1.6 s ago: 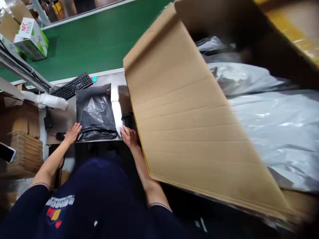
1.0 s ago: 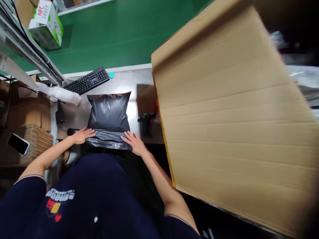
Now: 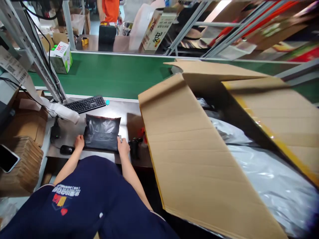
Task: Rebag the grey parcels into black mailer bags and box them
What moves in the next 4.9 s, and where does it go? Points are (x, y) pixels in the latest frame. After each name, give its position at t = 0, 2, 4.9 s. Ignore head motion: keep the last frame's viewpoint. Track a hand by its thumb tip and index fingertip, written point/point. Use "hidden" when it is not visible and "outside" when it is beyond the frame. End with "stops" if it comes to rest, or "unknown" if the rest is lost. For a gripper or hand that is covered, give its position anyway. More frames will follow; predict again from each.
left hand: (82, 135)/(83, 135) (93, 102)/(91, 105) unknown
right hand: (119, 137)/(121, 139) (119, 132)/(115, 130) unknown

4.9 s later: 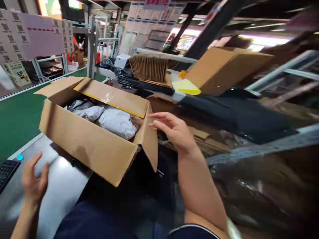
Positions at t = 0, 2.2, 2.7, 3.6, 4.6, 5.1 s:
large cardboard box: (100, 126) (113, 114) (111, 117) (114, 113) (123, 114) (125, 119)
torn grey parcel with fur: (118, 123) (118, 123) (118, 123) (128, 117) hidden (106, 92)
right hand: (153, 122)/(151, 118) (81, 133)/(80, 133) (100, 106)/(99, 104) (139, 95)/(139, 85) (138, 90)/(138, 90) (132, 92)/(134, 89)

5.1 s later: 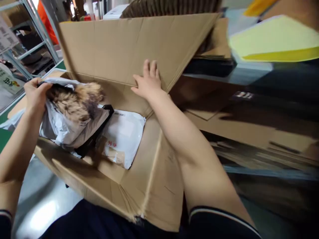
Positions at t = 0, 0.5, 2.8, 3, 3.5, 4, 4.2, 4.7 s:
large cardboard box: (120, 133) (113, 118) stops
torn grey parcel with fur: (70, 113) (104, 147) stops
large grey parcel with red writing: (71, 122) (71, 122) (133, 86) (129, 86) (42, 158) stops
small grey parcel with barcode: hidden hidden hidden (73, 104) outside hidden outside outside
left hand: (54, 81)/(41, 89) (92, 114)/(91, 102) (97, 120)/(95, 119) (76, 102)/(75, 104) outside outside outside outside
right hand: (127, 86)/(131, 78) (101, 80)/(102, 70) (123, 86)/(127, 74) (124, 86)/(126, 79) (46, 141)/(49, 118) outside outside (42, 212)/(40, 203)

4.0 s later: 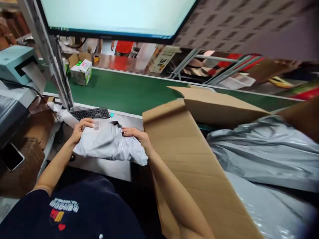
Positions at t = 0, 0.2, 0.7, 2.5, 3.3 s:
small grey parcel with barcode: (110, 141) (91, 137) (96, 142) (95, 144) (95, 144)
left hand: (94, 131)/(90, 128) (85, 131)/(83, 132) (87, 144)/(92, 142) (56, 166)/(57, 161) (12, 73)/(9, 66)
right hand: (123, 137)/(122, 136) (111, 142)/(109, 144) (117, 142)/(117, 137) (69, 135)/(69, 134) unknown

